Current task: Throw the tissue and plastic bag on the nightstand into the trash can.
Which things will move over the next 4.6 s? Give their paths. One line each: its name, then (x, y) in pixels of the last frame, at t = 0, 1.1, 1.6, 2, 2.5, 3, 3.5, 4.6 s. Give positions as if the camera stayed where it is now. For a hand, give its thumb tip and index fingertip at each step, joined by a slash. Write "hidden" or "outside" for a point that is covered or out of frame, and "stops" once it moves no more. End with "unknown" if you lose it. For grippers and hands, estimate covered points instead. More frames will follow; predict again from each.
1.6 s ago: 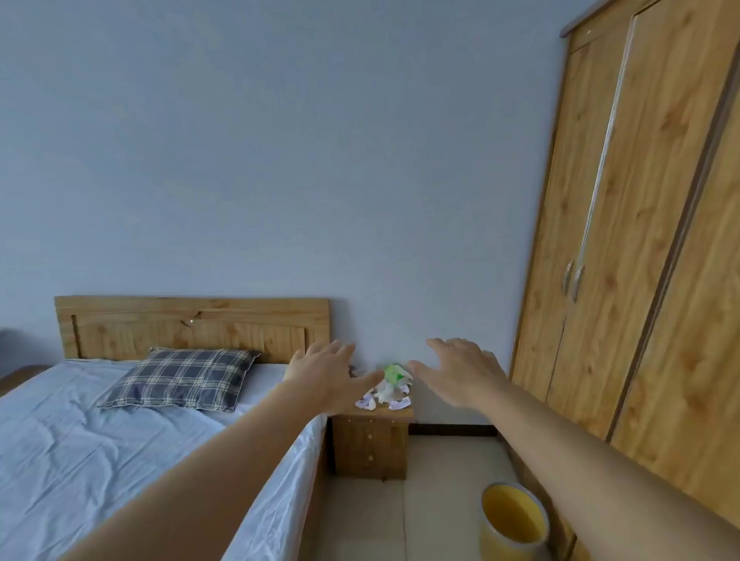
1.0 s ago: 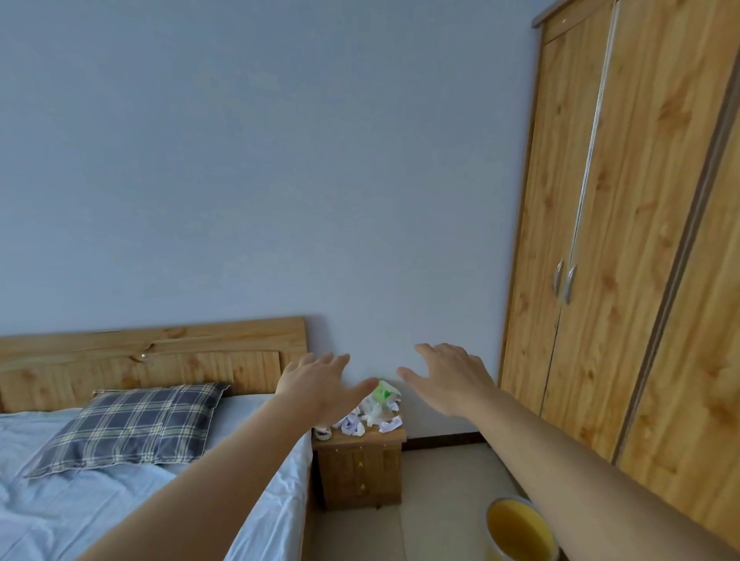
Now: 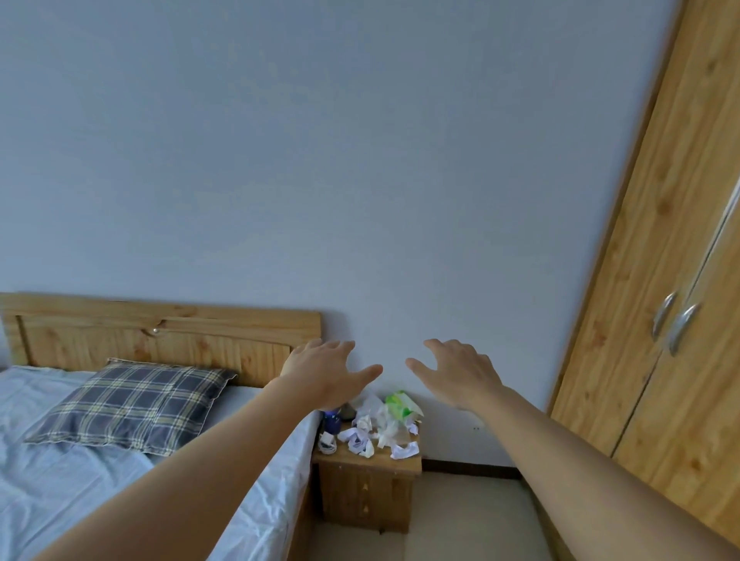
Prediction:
small white tissue: (368, 450) (368, 450) (368, 450) (368, 450) (368, 450) (368, 450) (368, 450) (380, 435)
left hand: (380, 366)/(350, 338) (357, 309)/(344, 298) (359, 315)/(347, 308) (357, 323)/(345, 315) (358, 361)/(349, 351) (361, 435)/(357, 423) (370, 463)/(373, 446) (366, 455)/(379, 439)
right hand: (410, 357)/(427, 340) (382, 296)/(396, 288) (381, 307)/(394, 301) (391, 312)/(400, 308) (393, 347)/(401, 342) (392, 418)/(402, 411) (390, 456)/(398, 447) (401, 447)/(403, 437)

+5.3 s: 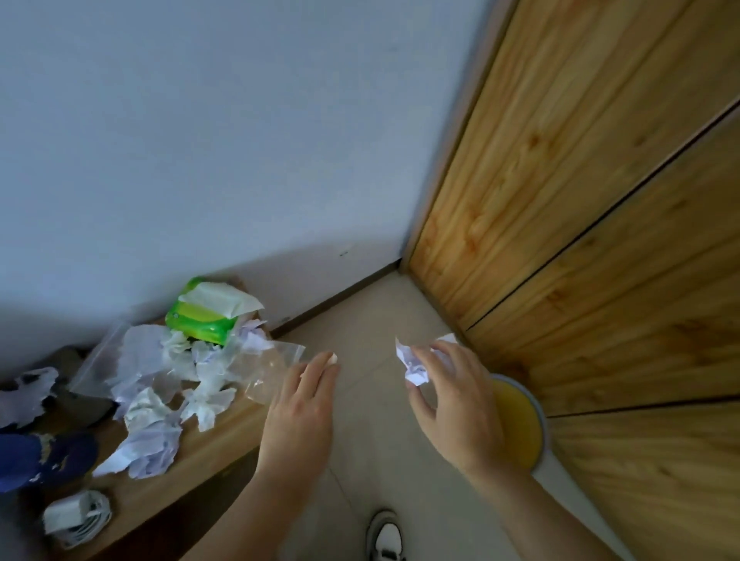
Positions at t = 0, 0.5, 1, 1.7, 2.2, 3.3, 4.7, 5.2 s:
small white tissue: (332, 360) (554, 361) (559, 394) hidden hidden hidden hidden hidden
crumpled lavender paper strip: (421, 359) (579, 402) (537, 431) (482, 433) stops
large crumpled lavender paper: (141, 446) (141, 446) (141, 446) (141, 446) (141, 446) (141, 446) (159, 439) (146, 446)
clear plastic bag: (268, 369) (268, 369) (268, 369) (268, 369) (268, 369) (268, 369) (258, 362) (253, 371)
left hand: (310, 421)/(329, 371) (522, 395)/(545, 372) (540, 420)/(556, 401) (534, 420)/(526, 388) (529, 384)/(500, 341) (61, 473)/outside (166, 453)/(125, 443) (146, 467)/(112, 447)
right hand: (413, 384)/(414, 355) (612, 418)/(624, 390) (574, 442)/(585, 422) (549, 432)/(557, 417) (543, 377)/(557, 353) (198, 344)/(222, 273) (235, 393)/(240, 340) (234, 393)/(238, 352)

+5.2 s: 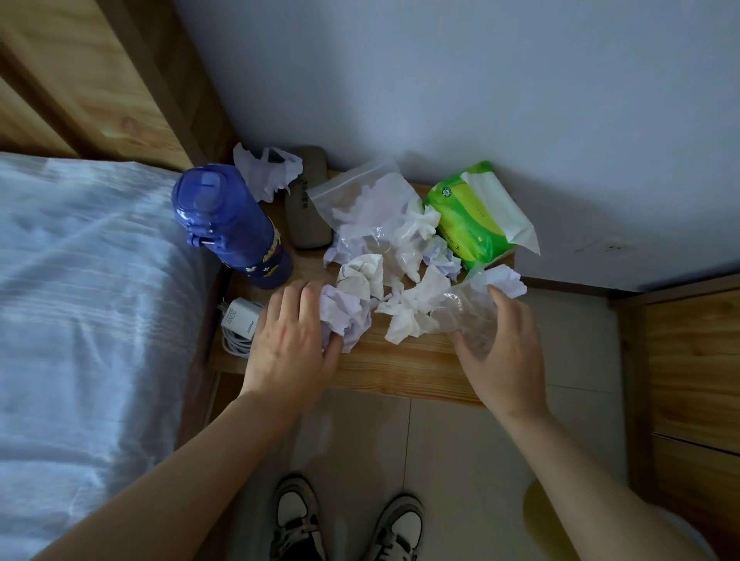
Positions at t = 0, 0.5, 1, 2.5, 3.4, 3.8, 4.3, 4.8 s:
large crumpled lavender paper: (341, 312) (337, 309) (405, 292) outside (619, 545) stops
clear plastic bag: (467, 312) (464, 318) (565, 329) outside outside outside stops
left hand: (334, 336)/(318, 290) (326, 336)/(309, 286) (426, 340)/(421, 264) outside outside outside outside unknown
right hand: (453, 329)/(490, 287) (453, 344)/(491, 294) (575, 365)/(642, 307) outside outside outside outside unknown

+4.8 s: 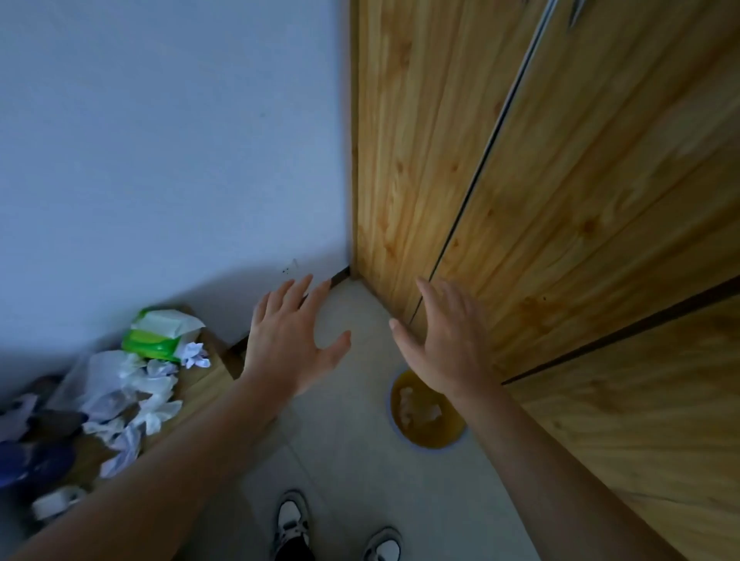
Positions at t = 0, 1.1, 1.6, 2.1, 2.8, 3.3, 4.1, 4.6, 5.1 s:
twisted lavender paper scrap: (121, 452) (121, 452) (121, 452) (121, 452) (120, 439) (106, 445) (147, 346) (325, 322) (430, 354)
large crumpled white tissue: (156, 412) (156, 412) (156, 412) (156, 412) (161, 410) (139, 411) (209, 335) (379, 336) (471, 377)
left hand: (348, 330)/(325, 276) (51, 443)/(3, 419) (106, 463)/(76, 435) (134, 467)/(123, 441) (125, 467)/(119, 451) (112, 481)/(104, 458) (148, 380)/(143, 357) (319, 360)/(320, 334) (420, 382)/(426, 364)
right hand: (394, 319)/(420, 280) (104, 373)/(112, 328) (114, 418)/(116, 381) (147, 434)/(140, 404) (174, 422)/(156, 416) (151, 424)/(134, 419) (215, 352)/(202, 341) (377, 353)/(375, 337) (467, 393)/(467, 374)

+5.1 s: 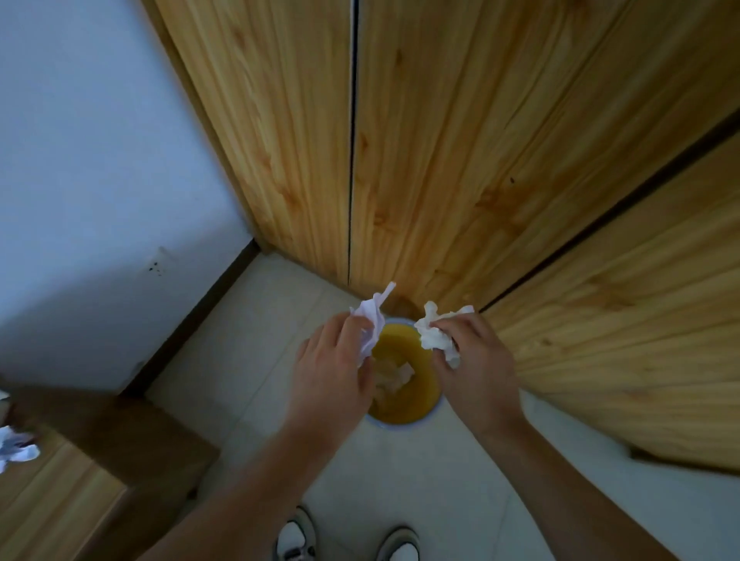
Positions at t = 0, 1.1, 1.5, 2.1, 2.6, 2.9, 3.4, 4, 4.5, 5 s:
twisted lavender paper scrap: (371, 317) (382, 361) stops
large crumpled white tissue: (439, 330) (404, 367) stops
lavender paper ball: (15, 446) (15, 446) (15, 446) (15, 446) (15, 446) (15, 446) (15, 446) (15, 446) (7, 464) (24, 485)
left hand: (369, 364)/(369, 336) (402, 391)/(395, 341) (376, 380)/(350, 321) outside unknown
right hand: (441, 353)/(433, 328) (419, 375)/(431, 354) (411, 360)/(431, 328) (120, 341)/(158, 255) outside outside outside outside (1, 494)/outside (28, 493)/outside

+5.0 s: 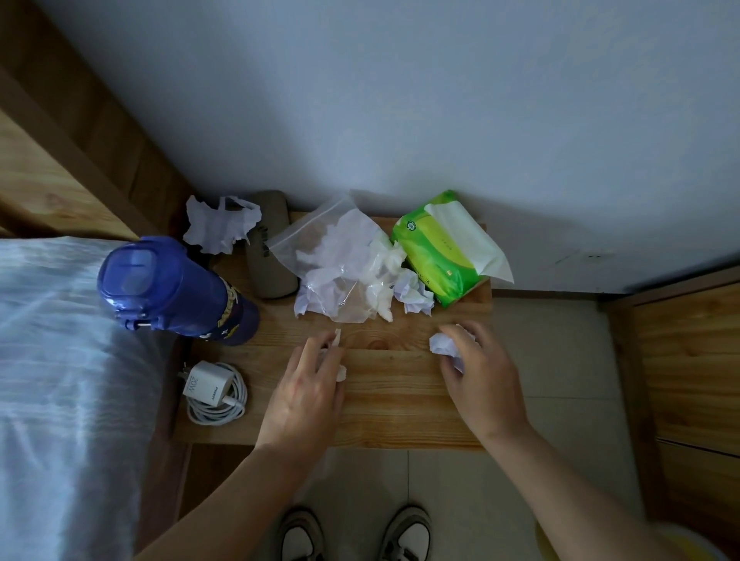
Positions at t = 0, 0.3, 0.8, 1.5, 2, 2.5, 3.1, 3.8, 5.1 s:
white tissue wad: (336, 360) (342, 362) (454, 358) outside outside outside outside hidden hidden
lavender paper ball: (446, 347) (451, 353) (558, 370) outside outside outside outside hidden hidden
left hand: (336, 384)/(342, 354) (339, 390)/(348, 353) (440, 393)/(465, 341) outside outside outside outside outside (220, 433)/(151, 228)
right hand: (449, 360)/(443, 331) (453, 367)/(446, 337) (557, 390)/(561, 346) outside outside outside outside outside (515, 339)/(610, 183)

